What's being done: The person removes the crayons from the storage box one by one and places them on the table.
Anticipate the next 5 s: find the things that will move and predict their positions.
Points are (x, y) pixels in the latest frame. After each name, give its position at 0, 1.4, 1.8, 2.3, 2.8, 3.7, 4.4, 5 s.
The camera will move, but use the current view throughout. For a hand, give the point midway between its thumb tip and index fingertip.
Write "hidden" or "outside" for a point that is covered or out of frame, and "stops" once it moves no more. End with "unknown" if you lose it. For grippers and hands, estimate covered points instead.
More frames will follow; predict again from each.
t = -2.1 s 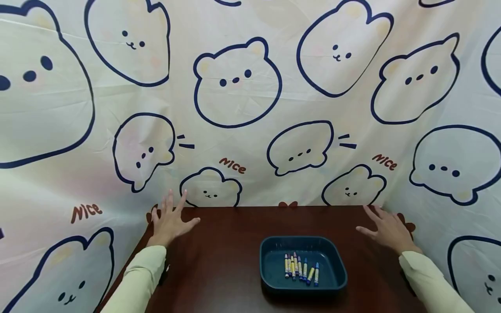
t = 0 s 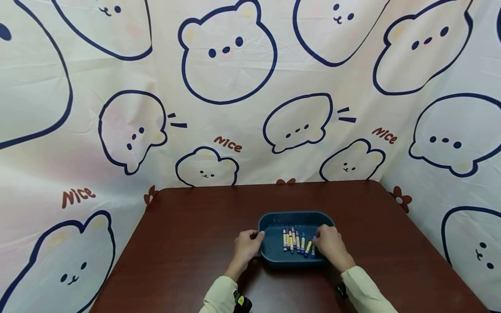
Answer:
light blue crayon: (314, 248) (313, 240) (327, 220) (363, 230) (364, 239) hidden (364, 243) (364, 243)
right hand: (311, 241) (307, 242) (321, 218) (355, 227) (359, 236) (338, 218) (305, 241) (305, 243)

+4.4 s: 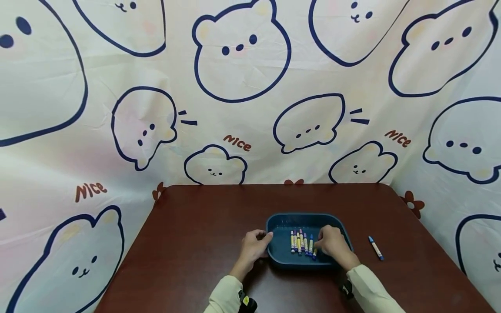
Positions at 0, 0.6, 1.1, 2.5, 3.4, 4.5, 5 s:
dark purple crayon: (315, 251) (316, 242) (316, 242) (368, 233) hidden hidden (369, 248)
right hand: (314, 244) (314, 245) (313, 244) (358, 234) (362, 242) (337, 217) (309, 233)

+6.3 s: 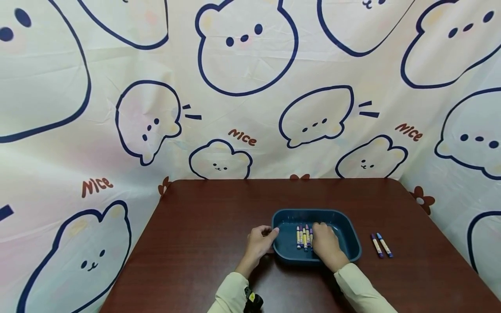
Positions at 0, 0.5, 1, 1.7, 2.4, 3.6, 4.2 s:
blue crayon: (319, 236) (324, 231) (329, 226) (364, 220) (364, 236) hidden (366, 245)
right hand: (309, 235) (313, 239) (322, 225) (355, 219) (358, 238) (335, 219) (308, 235)

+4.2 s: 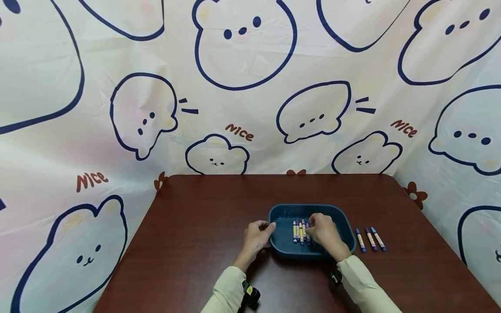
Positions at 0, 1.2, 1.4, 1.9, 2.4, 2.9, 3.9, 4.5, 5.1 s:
lavender crayon: (308, 234) (308, 231) (308, 231) (311, 229) (329, 217) (368, 216) (388, 236) stops
right hand: (304, 229) (303, 231) (303, 232) (308, 234) (325, 219) (363, 217) (381, 236) (380, 237) (352, 205)

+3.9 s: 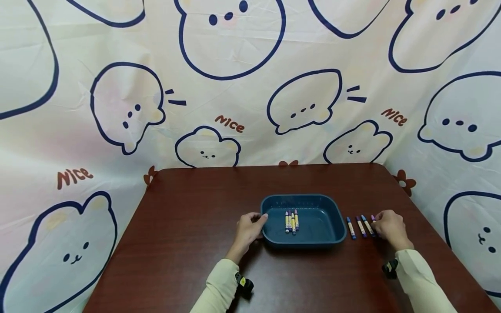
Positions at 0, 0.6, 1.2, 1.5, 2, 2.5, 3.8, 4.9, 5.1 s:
pink crayon: (297, 220) (297, 220) (297, 220) (297, 220) (297, 220) (296, 220) (296, 219) (348, 202) (365, 202)
right hand: (370, 225) (369, 226) (343, 196) (313, 197) (291, 212) (292, 221) (295, 222) (345, 204) (361, 206)

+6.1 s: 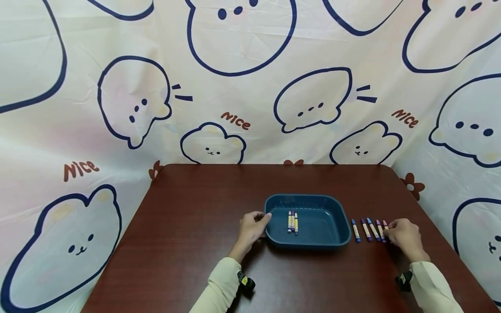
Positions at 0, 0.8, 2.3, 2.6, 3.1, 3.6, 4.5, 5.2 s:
white crayon: (296, 223) (296, 223) (295, 224) (295, 224) (295, 221) (295, 220) (315, 212) (369, 206)
right hand: (383, 233) (371, 209) (294, 224) (295, 225) (289, 224) (289, 223) (310, 212) (363, 207)

